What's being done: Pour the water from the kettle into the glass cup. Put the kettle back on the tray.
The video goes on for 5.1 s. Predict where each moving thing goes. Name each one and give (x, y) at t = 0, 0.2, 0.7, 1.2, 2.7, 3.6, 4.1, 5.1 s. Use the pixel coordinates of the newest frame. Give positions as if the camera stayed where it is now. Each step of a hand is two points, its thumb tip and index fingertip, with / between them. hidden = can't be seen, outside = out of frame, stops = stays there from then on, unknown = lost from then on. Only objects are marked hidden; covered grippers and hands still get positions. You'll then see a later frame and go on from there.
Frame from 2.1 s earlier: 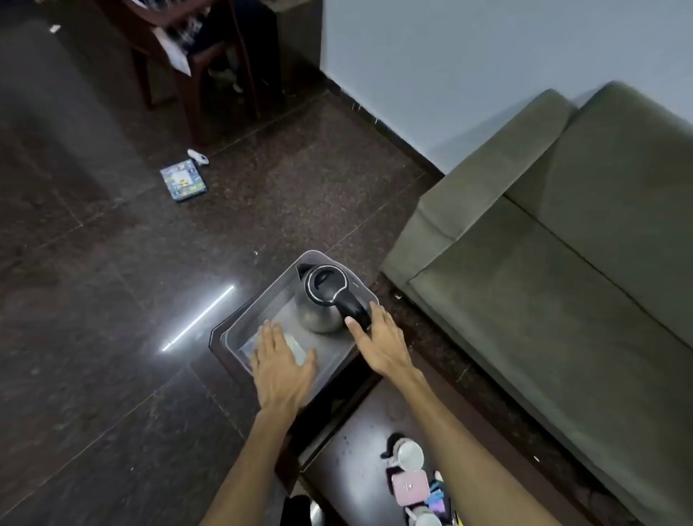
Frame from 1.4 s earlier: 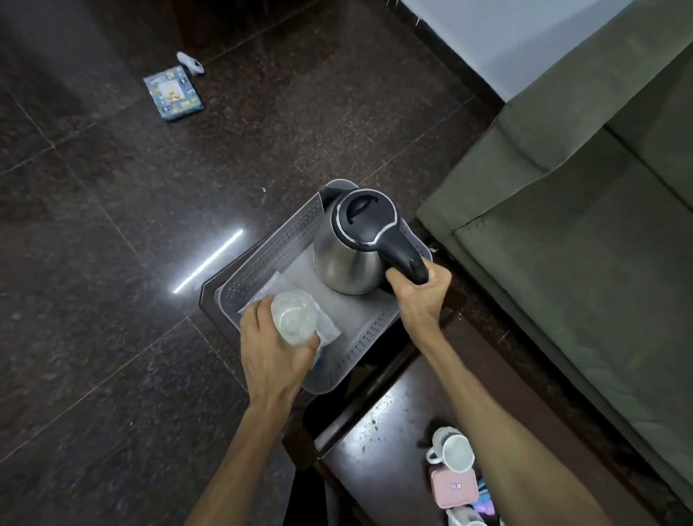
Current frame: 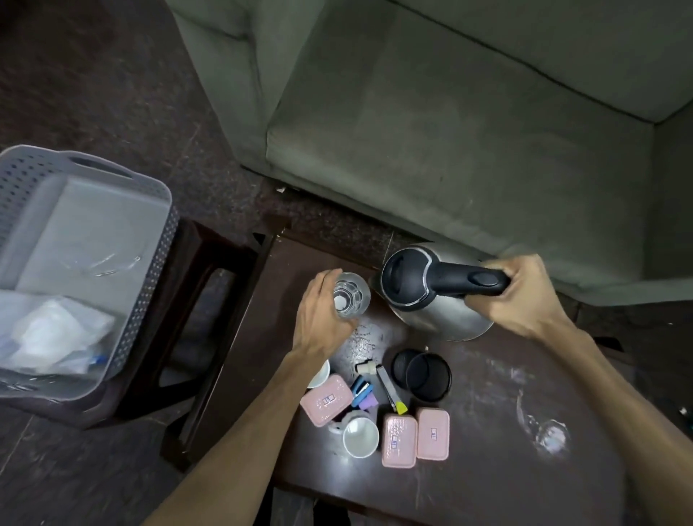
steel kettle with black handle: (433, 291) (425, 298) (416, 308) (420, 308) (427, 315) (442, 311) (277, 248) (86, 211)
clear drinking glass: (349, 295) (347, 299) (342, 302) stops
left hand: (358, 318)/(340, 272) (354, 322)/(339, 277) (348, 325)/(335, 279) (346, 331)/(330, 282) (345, 334)/(329, 284) (334, 326)/(319, 301) (125, 245)/(143, 233) outside
right hand: (478, 299)/(493, 298) (463, 305)/(486, 292) (439, 306)/(455, 300) (441, 302)/(451, 299) (448, 308)/(458, 308) (498, 327)/(504, 325) (294, 267)/(310, 260) (75, 225)/(101, 226)

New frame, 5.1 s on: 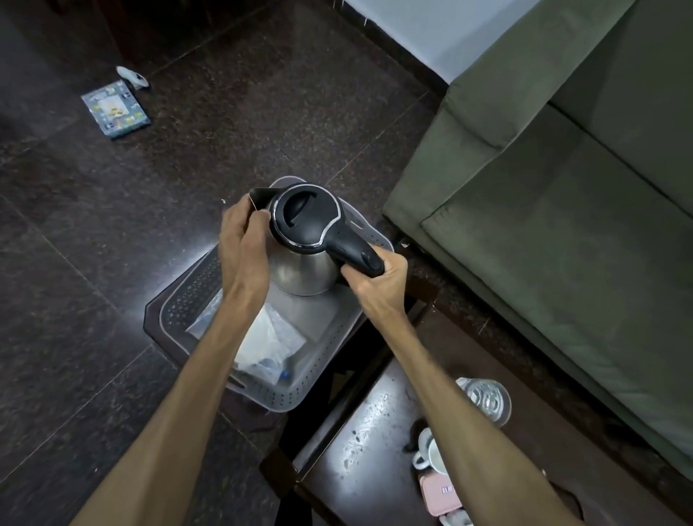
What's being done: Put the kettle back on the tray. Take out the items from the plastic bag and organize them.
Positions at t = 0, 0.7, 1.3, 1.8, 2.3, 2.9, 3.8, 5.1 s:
steel kettle with black handle: (305, 236) (289, 231) stops
clear bag with blue zip: (253, 338) (253, 338) (253, 338) (247, 331) (326, 341) (540, 497) outside outside
folded white tissues: (258, 341) (258, 341) (258, 341) (287, 345) (332, 353) (541, 498) outside hidden
left hand: (266, 220)/(288, 201) (291, 313)/(288, 296) (333, 380)/(345, 372) (266, 346)/(289, 305) (324, 316)/(324, 319) (474, 413)/(480, 407) outside outside
right hand: (345, 270)/(367, 279) (390, 322)/(387, 306) (417, 422)/(417, 415) (375, 396)/(377, 393) (394, 394)/(397, 362) (573, 507)/outside outside unknown

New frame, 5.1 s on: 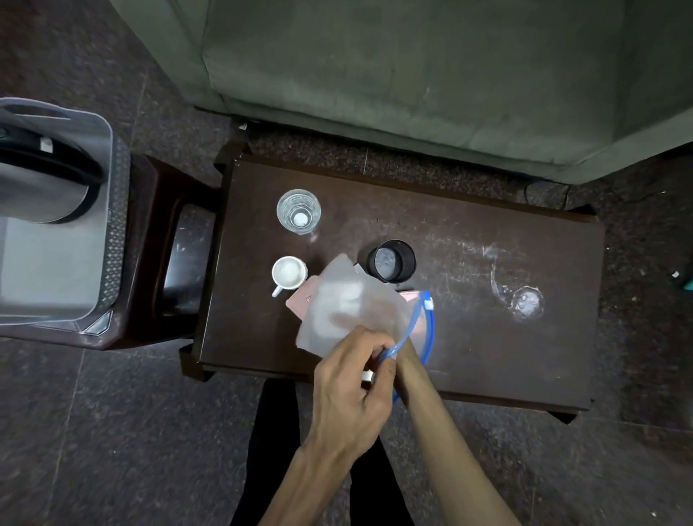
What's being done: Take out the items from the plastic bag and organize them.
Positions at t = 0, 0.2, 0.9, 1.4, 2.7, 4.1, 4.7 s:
clear bag with blue zip: (357, 312) (366, 314) (330, 312) (344, 304) (310, 303) (15, 270) (6, 271)
folded white tissues: hidden hidden (418, 275) (395, 261) stops
left hand: (383, 351)/(388, 353) (342, 338)/(347, 333) (302, 313)/(307, 303) (317, 304)/(322, 293) (262, 306)/(252, 286) outside (24, 287)/(7, 274)

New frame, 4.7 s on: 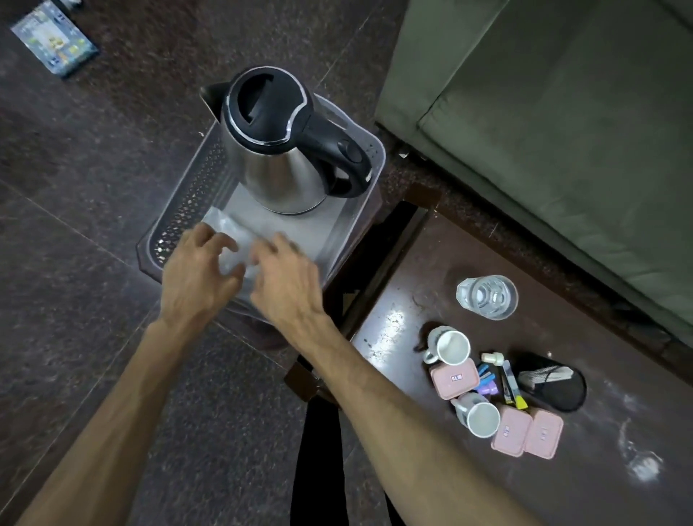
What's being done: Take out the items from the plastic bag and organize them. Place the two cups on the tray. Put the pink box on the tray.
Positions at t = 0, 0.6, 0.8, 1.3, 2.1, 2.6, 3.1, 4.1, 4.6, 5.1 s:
clear bag with blue zip: (238, 252) (246, 264) stops
small white cup: (449, 346) (449, 346) (449, 346) (449, 346) (440, 340) (370, 305) (206, 252) (206, 244) stops
small white cup: (480, 418) (480, 418) (480, 418) (488, 418) (500, 418) (456, 327) (243, 199) (224, 201) stops
left hand: (240, 269)/(231, 250) (270, 281)/(271, 272) (354, 336)/(357, 328) (462, 384)/(459, 365) (430, 356)/(433, 344) (368, 335)/(364, 319) (207, 284)/(205, 269) (187, 272)/(193, 260) (295, 302)/(290, 303) (458, 378)/(460, 376)
right hand: (258, 282)/(259, 252) (312, 295)/(304, 289) (379, 324)/(377, 318) (489, 410)/(490, 407) (493, 432)/(491, 425) (444, 353)/(446, 349) (238, 232)/(246, 231) (226, 224)/(228, 218) (305, 260)/(301, 259) (482, 367)/(478, 359)

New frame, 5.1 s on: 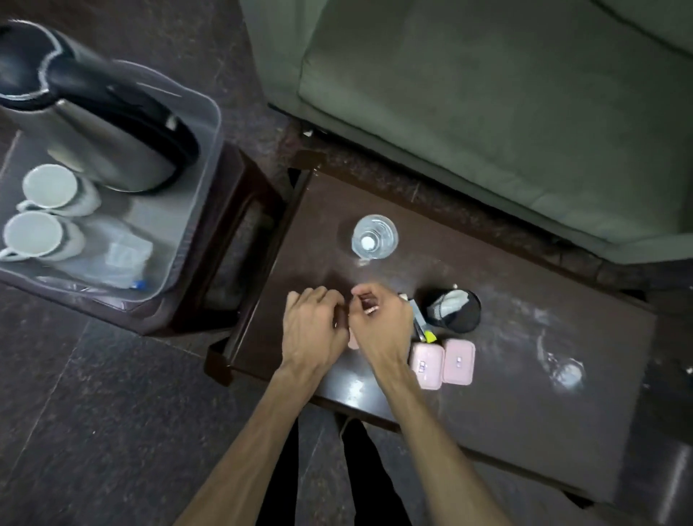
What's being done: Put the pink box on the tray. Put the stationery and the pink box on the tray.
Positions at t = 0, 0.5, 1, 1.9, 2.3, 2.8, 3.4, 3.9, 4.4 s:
small pink box: (366, 324) (369, 324) (350, 349) (112, 264) (128, 261) (138, 266) stops
small pink box: (427, 365) (427, 365) (418, 365) (165, 228) (158, 231) (150, 225) (155, 218) stops
left hand: (339, 318)/(339, 316) (370, 340)/(354, 312) (346, 354)/(334, 346) (99, 285)/(95, 285) (117, 282)/(95, 271) (122, 278)/(102, 276) (275, 309)/(276, 306) (405, 335)/(400, 319) (436, 327)/(419, 333)
right hand: (357, 301)/(351, 295) (446, 368)/(451, 370) (419, 395)/(422, 392) (188, 235)/(178, 225) (165, 225)/(175, 217) (157, 252)/(139, 229) (289, 289)/(283, 282) (470, 359)/(477, 352) (469, 366)/(470, 361)

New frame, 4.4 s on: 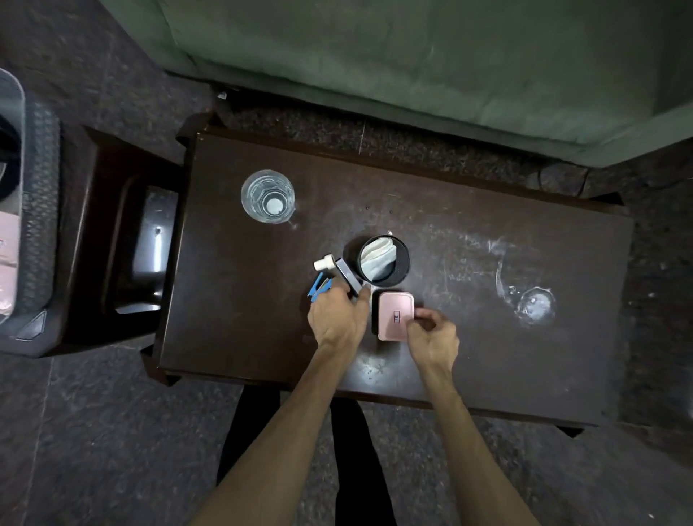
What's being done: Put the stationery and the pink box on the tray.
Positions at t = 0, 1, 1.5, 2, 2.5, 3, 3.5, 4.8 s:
small pink box: (395, 316) (132, 259) outside outside stops
grey and yellow staplers: (350, 278) (67, 293) outside outside outside outside stops
small blue stapler: (319, 286) (319, 286) (319, 286) (319, 286) (319, 286) (319, 286) (323, 284) (99, 302)
small purple stapler: (333, 294) (333, 294) (333, 294) (333, 294) (333, 294) (333, 294) (333, 294) (82, 287)
left hand: (364, 283)/(350, 293) (42, 322)/(55, 312) outside outside outside (149, 311)/(153, 300) (314, 289)/(319, 267) (54, 305)/(61, 295)
right hand: (408, 318)/(411, 312) (141, 259)/(136, 260) outside outside outside (197, 296)/(195, 290) (322, 297)/(334, 278) (63, 292)/(56, 289)

